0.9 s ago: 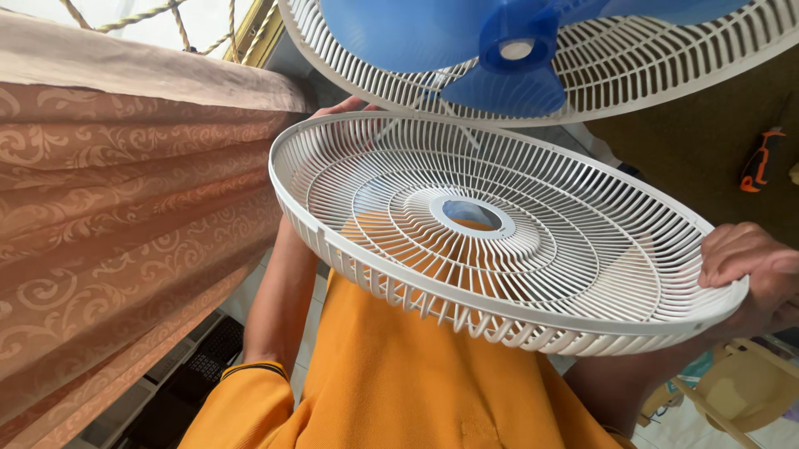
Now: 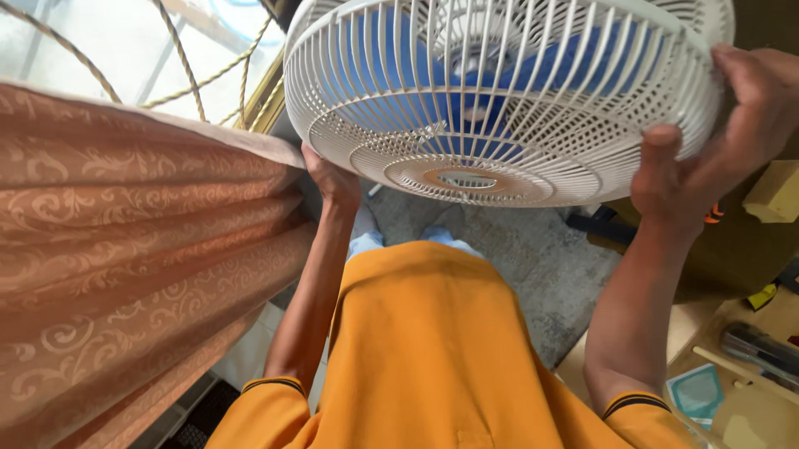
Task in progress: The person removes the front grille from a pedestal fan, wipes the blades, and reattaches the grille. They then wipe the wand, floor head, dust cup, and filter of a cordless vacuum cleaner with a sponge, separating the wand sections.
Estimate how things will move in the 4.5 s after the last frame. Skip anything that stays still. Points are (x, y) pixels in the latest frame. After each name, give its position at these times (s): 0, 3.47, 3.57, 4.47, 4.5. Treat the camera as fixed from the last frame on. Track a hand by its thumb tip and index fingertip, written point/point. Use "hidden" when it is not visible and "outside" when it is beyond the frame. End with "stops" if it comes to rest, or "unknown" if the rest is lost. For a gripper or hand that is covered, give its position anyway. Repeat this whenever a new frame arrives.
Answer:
white fan front grille: (481, 143) (497, 116) (497, 122) (506, 128) (506, 128)
left hand: (302, 134)/(325, 110) (316, 56)/outside (309, 57)/(312, 7) (282, 123)/(317, 74) (284, 128)/(317, 80)
right hand: (650, 135)/(717, 59) (665, 66)/(702, 9) (676, 90)/(720, 11) (653, 117)/(736, 114) (667, 133)/(713, 110)

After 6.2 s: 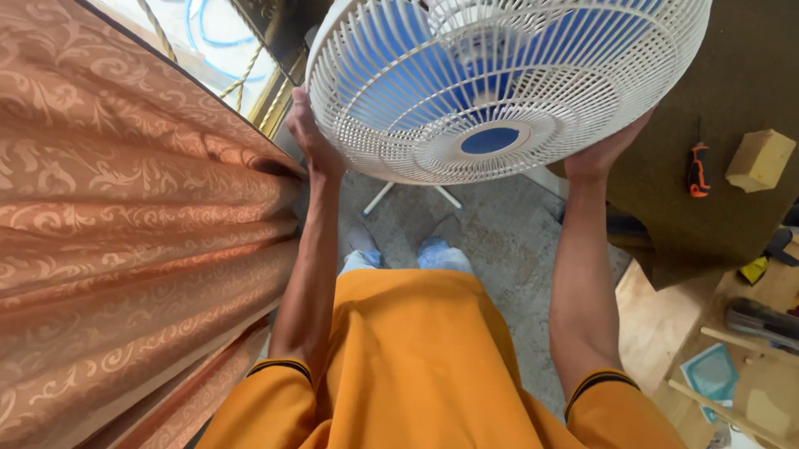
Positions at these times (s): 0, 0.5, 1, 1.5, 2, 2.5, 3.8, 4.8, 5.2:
white fan front grille: (492, 110) (458, 97) (407, 100) (412, 127) (382, 134) stops
left hand: (290, 85)/(329, 78) (236, 89)/(277, 77) (189, 120)/(231, 106) (208, 152)/(244, 128) (282, 184)/(229, 142) (334, 151)/(305, 112) (393, 264)/(376, 235) (485, 310)/(483, 275) (562, 283)/(575, 247)
right hand: (668, 88)/(652, 34) (643, 63)/(612, 13) (566, 63)/(565, 6) (580, 83)/(556, 34) (501, 129)/(569, 73) (449, 126)/(506, 66) (442, 250)/(458, 214) (517, 308)/(540, 282) (583, 283)/(610, 261)

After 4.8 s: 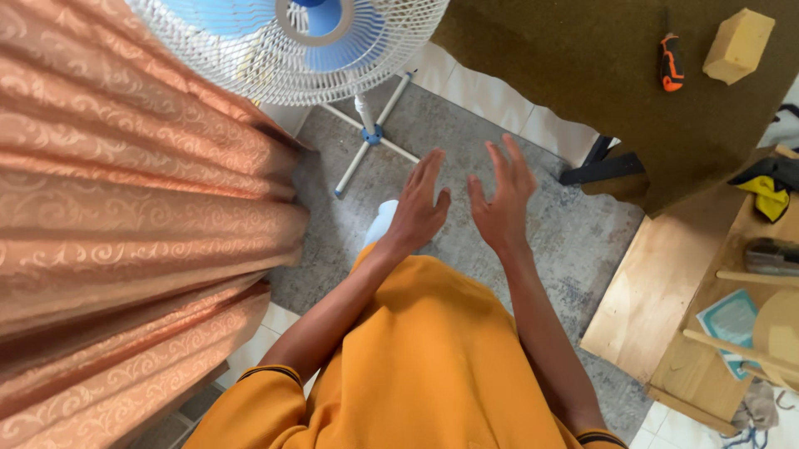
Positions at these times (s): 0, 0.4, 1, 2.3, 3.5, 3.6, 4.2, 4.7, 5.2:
left hand: (445, 193)/(438, 153) (514, 147)/(517, 96) (613, 35)/outside outside outside outside outside outside outside
right hand: (472, 180)/(489, 144) (536, 146)/(558, 113) (621, 45)/(649, 4) outside outside outside outside outside outside

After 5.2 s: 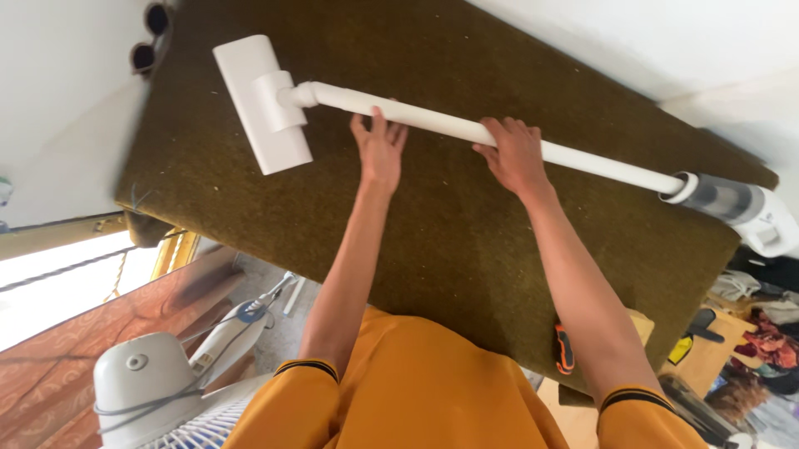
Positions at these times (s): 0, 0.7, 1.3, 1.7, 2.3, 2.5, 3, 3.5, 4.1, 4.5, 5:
cordless vacuum body with white wand: (574, 158) (534, 129) (560, 115) (523, 76) outside stops
white vacuum floor head: (263, 104) (272, 95) (267, 64) (307, 67) (417, 115) (461, 147) (559, 209) (542, 264) (543, 296) (524, 307) (511, 283)
yellow sponge: (640, 327) (640, 327) (640, 327) (640, 327) (640, 327) (640, 327) (640, 327) (640, 327) (640, 327) (640, 327) (617, 334)
left hand: (373, 93)/(354, 92) (311, 27)/(315, 25) (328, 2)/(326, 18) (381, 34)/(378, 43) (468, 140)/(469, 141) (502, 176)/(502, 167) (548, 293)/(537, 261) (553, 371)/(553, 347) (543, 394)/(551, 351) (532, 360)/(552, 358) (528, 354)/(549, 346)
right hand: (469, 140)/(475, 115) (409, 112)/(421, 104) (422, 79)/(438, 65) (380, 54)/(386, 26) (476, 135)/(475, 103) (513, 211)/(507, 163) (621, 301)/(612, 273) (636, 359)/(608, 331) (664, 371)/(645, 342) (641, 354)/(627, 346) (623, 341)/(687, 343)

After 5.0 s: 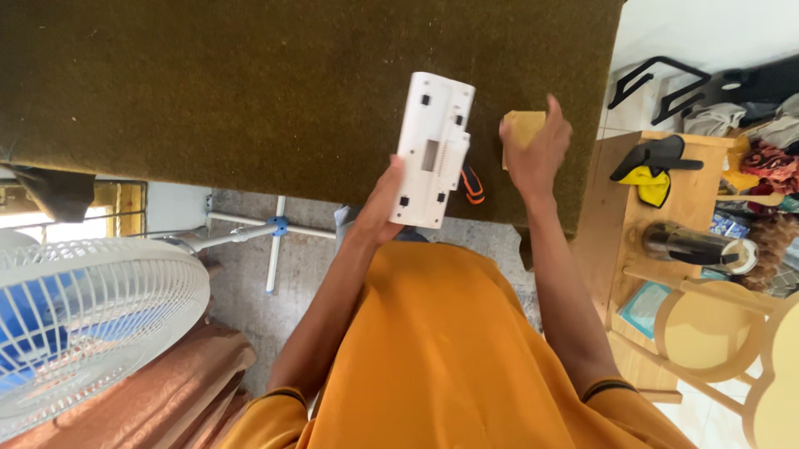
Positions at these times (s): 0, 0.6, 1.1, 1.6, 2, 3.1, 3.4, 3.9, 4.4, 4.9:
white vacuum floor head: (432, 151) (426, 126) (426, 125) (434, 128) (442, 112) (425, 85) (437, 99) (438, 115) (427, 129) (393, 99)
yellow sponge: (522, 137) (503, 112) (485, 90) (443, 105) (432, 97) (479, 64) (487, 36) (496, 29) (450, 75) (436, 157)
left hand: (398, 155)/(431, 151) (392, 132)/(429, 125) (400, 133)/(412, 111) (405, 126)/(431, 122) (410, 111)/(438, 107) (399, 99)/(422, 85) (409, 113)/(429, 98) (412, 125)/(433, 109) (412, 140)/(422, 111) (370, 117)/(384, 94)
right hand: (502, 119)/(555, 85) (492, 142)/(522, 87) (468, 124)/(504, 72) (443, 138)/(446, 93) (433, 128)/(432, 81) (452, 106)/(476, 51) (465, 64)/(492, 4) (468, 73)/(496, 13) (449, 104)/(468, 52) (432, 188)/(424, 144)

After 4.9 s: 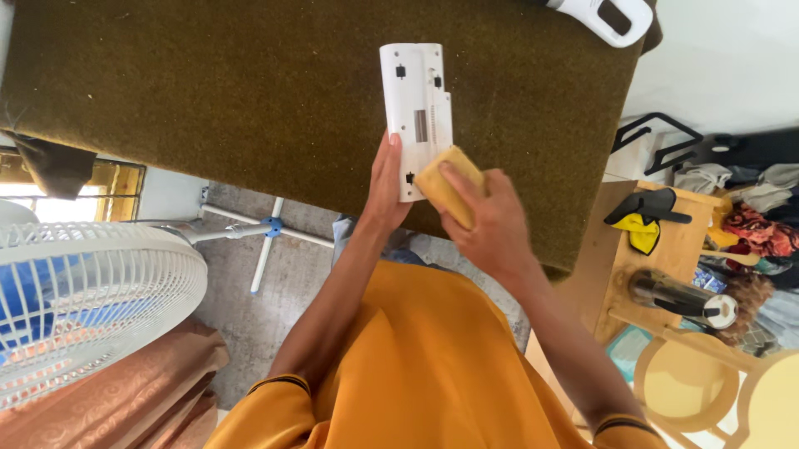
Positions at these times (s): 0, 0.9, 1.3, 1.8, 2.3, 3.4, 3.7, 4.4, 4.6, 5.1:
white vacuum floor head: (418, 122) (429, 85) (388, 73) (396, 92) (400, 117) (444, 140) (447, 134) (413, 128) (416, 126) (436, 159)
yellow sponge: (451, 183) (462, 127) (435, 175) (470, 114) (470, 121) (516, 60) (500, 95) (474, 125) (509, 107) (511, 120)
left hand: (393, 137)/(409, 116) (414, 124)/(403, 85) (376, 95)/(366, 63) (383, 107)/(381, 92) (382, 115)/(405, 102) (417, 168)/(419, 130) (433, 168)/(428, 128) (424, 159)/(427, 125) (414, 156)/(419, 125) (432, 196)/(457, 184)
right hand: (447, 214)/(446, 170) (455, 162)/(462, 112) (431, 193)/(438, 148) (451, 143)/(483, 98) (454, 152)/(479, 120) (507, 71)/(548, 18) (500, 105)/(513, 68) (462, 159)/(506, 107) (492, 116)/(541, 84) (536, 121)/(511, 107)

